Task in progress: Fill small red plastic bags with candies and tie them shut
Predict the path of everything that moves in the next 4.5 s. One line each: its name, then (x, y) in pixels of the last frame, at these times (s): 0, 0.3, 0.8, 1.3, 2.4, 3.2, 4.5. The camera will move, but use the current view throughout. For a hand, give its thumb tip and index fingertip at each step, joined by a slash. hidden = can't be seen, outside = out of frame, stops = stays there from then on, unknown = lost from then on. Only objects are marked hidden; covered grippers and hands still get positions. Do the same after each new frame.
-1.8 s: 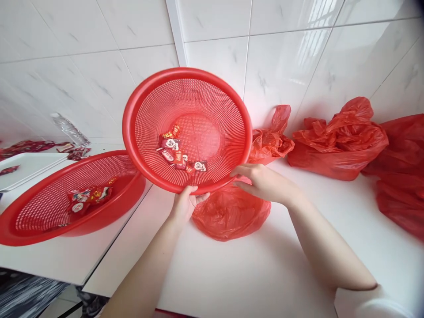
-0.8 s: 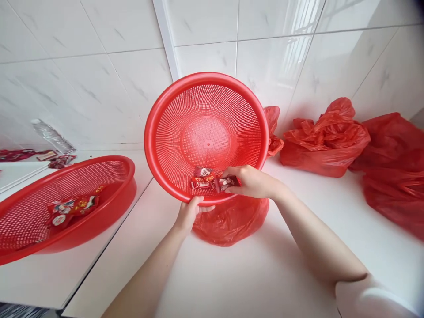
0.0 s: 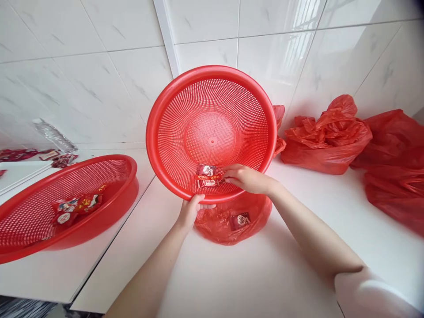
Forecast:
red plastic colander basket: (211, 134) (210, 135) (214, 135) (213, 135) (220, 128) (210, 124) (216, 104)
red plastic colander basket: (69, 205) (69, 205) (69, 205) (69, 205) (69, 205) (69, 205) (58, 207)
small dark wrapped candy: (224, 177) (235, 189) (250, 217) (250, 217) hidden hidden hidden
red and white wrapped candy: (208, 183) (208, 183) (219, 187) (231, 222) (231, 222) (231, 222) hidden
red and gold wrapped candies: (207, 170) (207, 170) (207, 170) (207, 170) (209, 182) (224, 187) (232, 218)
left hand: (206, 193)/(205, 182) (206, 193)/(206, 185) (207, 193)/(208, 184) (205, 194)/(205, 182) (212, 196)/(211, 181) (203, 192)/(205, 184) (146, 191)/(115, 192)
right hand: (227, 180)/(221, 183) (229, 182)/(232, 188) (225, 191)/(216, 190) (227, 184)/(221, 175) (215, 194)/(202, 178) (228, 179)/(228, 187) (258, 147)/(252, 145)

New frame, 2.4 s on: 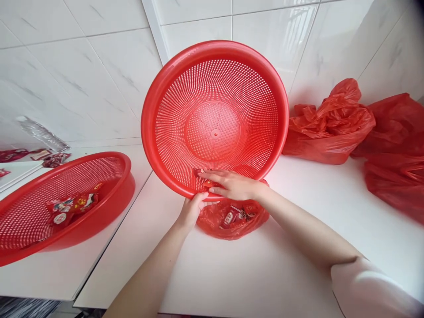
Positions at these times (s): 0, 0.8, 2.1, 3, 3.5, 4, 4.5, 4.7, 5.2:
red plastic colander basket: (215, 120) (204, 115) (207, 91) outside outside (18, 229) (37, 222) stops
red plastic colander basket: (66, 204) (66, 204) (35, 214) (135, 170) (171, 155) (180, 150) stops
small red plastic bag: (232, 216) (232, 216) (232, 216) (232, 216) (232, 216) (232, 216) (231, 210) (237, 213) (264, 220)
red and gold wrapped candies: (205, 178) (221, 182) (231, 213) (231, 213) (231, 213) (231, 213) (231, 213) (231, 213) hidden
left hand: (209, 191)/(208, 176) (200, 188)/(202, 180) (141, 189)/(108, 191) unknown
right hand: (212, 189)/(198, 174) (225, 174)/(225, 182) (255, 139)/(248, 137) (157, 232)/(156, 225) (84, 251)/(84, 238) (90, 242)/(66, 216) (249, 179)/(251, 166) (249, 174)/(249, 159) (262, 164)/(253, 157)

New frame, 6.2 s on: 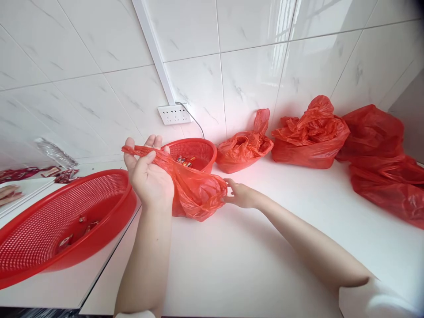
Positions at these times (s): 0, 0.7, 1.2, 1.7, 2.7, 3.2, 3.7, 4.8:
small red plastic bag: (195, 191) (186, 196) (184, 199) (206, 187) (223, 205) (222, 196) (224, 197) (244, 196)
left hand: (154, 154)/(133, 140) (123, 154)/(115, 140) (119, 157)/(107, 142) (155, 149)/(153, 131) (212, 156)/(227, 157) (223, 175)/(224, 180) (223, 173)/(227, 189) (213, 168)/(214, 178)
right hand: (221, 198)/(221, 181) (252, 155)/(247, 149) (210, 207)/(215, 202) (275, 144)/(281, 144) (250, 167)/(255, 159) (236, 172)/(233, 169) (235, 166)/(236, 171) (249, 168)/(256, 161)

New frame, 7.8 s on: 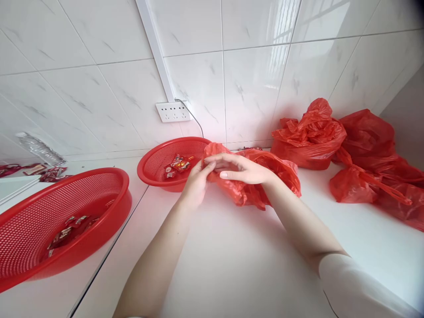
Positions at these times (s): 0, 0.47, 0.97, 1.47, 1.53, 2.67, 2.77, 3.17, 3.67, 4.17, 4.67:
small red plastic bag: (225, 172) (195, 168) (200, 169) (205, 171) (206, 171) (238, 213) (233, 197) (224, 192) (213, 194) (212, 194) (217, 193)
red bag stuffed with plastic bags: (270, 175) (250, 171) (257, 150) stops
small red wrapped candy: hidden hidden (259, 179) (259, 179) (259, 179) hidden hidden hidden hidden (258, 178) (251, 167)
left hand: (217, 161)/(218, 156) (187, 152)/(187, 146) unknown
right hand: (222, 176)/(207, 165) (236, 178)/(231, 171) (231, 164)/(221, 149) (237, 152)/(237, 158) (243, 146)/(244, 153) (253, 160)/(247, 178) (246, 174)/(257, 190) (231, 188)/(229, 193) (232, 193)/(226, 192) (258, 179)/(258, 181) (252, 173)/(247, 172)

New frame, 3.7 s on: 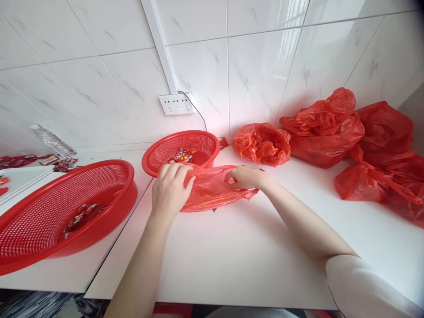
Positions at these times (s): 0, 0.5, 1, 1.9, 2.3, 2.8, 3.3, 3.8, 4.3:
red plastic colander basket: (180, 153) (180, 153) (180, 153) (180, 153) (180, 153) (176, 156) (172, 151) (173, 132) (200, 131)
small red plastic bag: (212, 187) (211, 187) (217, 186) (216, 177) (212, 192) (202, 192) (206, 198) stops
small red wrapped candy: hidden (260, 173) (252, 161) (213, 199) (213, 199) (213, 199) (213, 199) (213, 199) hidden
square red candy packet: hidden hidden hidden (211, 218) (220, 187) (212, 189) (212, 189) (212, 189) hidden
left hand: (192, 179)/(194, 169) (188, 182)/(188, 184) (190, 180)/(190, 181) (191, 181)/(194, 175) (197, 183)/(202, 179) (188, 178)/(194, 179) (175, 182)/(181, 180) (182, 182)/(184, 185) (196, 189)/(193, 192)
right hand: (233, 187)/(227, 185) (259, 173)/(260, 175) (253, 167)/(248, 166) (217, 218)/(212, 224) (220, 192)/(215, 195) (191, 172)/(194, 171) (191, 176)/(190, 178) (207, 166)/(202, 165) (213, 174)/(211, 173)

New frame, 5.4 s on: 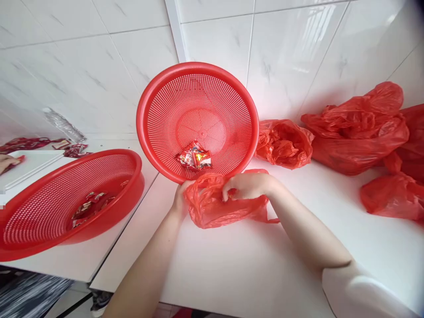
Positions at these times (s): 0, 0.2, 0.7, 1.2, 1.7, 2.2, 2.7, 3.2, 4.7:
red plastic colander basket: (201, 122) (198, 122) (231, 130) (211, 124) (197, 121) (194, 122) (186, 120) (220, 116) (168, 115)
small red plastic bag: (225, 201) (225, 199) (233, 208) stops
handful of red and gold candy packets: (201, 158) (201, 158) (214, 163) (236, 149) (242, 169) (233, 193) (223, 195) stops
handful of red and white candy packets: (187, 156) (187, 156) (187, 156) (187, 156) (187, 156) (187, 156) (187, 156) (209, 164) (229, 200)
right hand: (235, 200)/(226, 207) (229, 187)/(226, 195) (213, 180)/(213, 151) (228, 148)/(227, 147) (229, 158)/(241, 173) (231, 190)/(222, 187) (226, 182)/(227, 180) (208, 180)/(209, 155) (222, 184)/(215, 185)

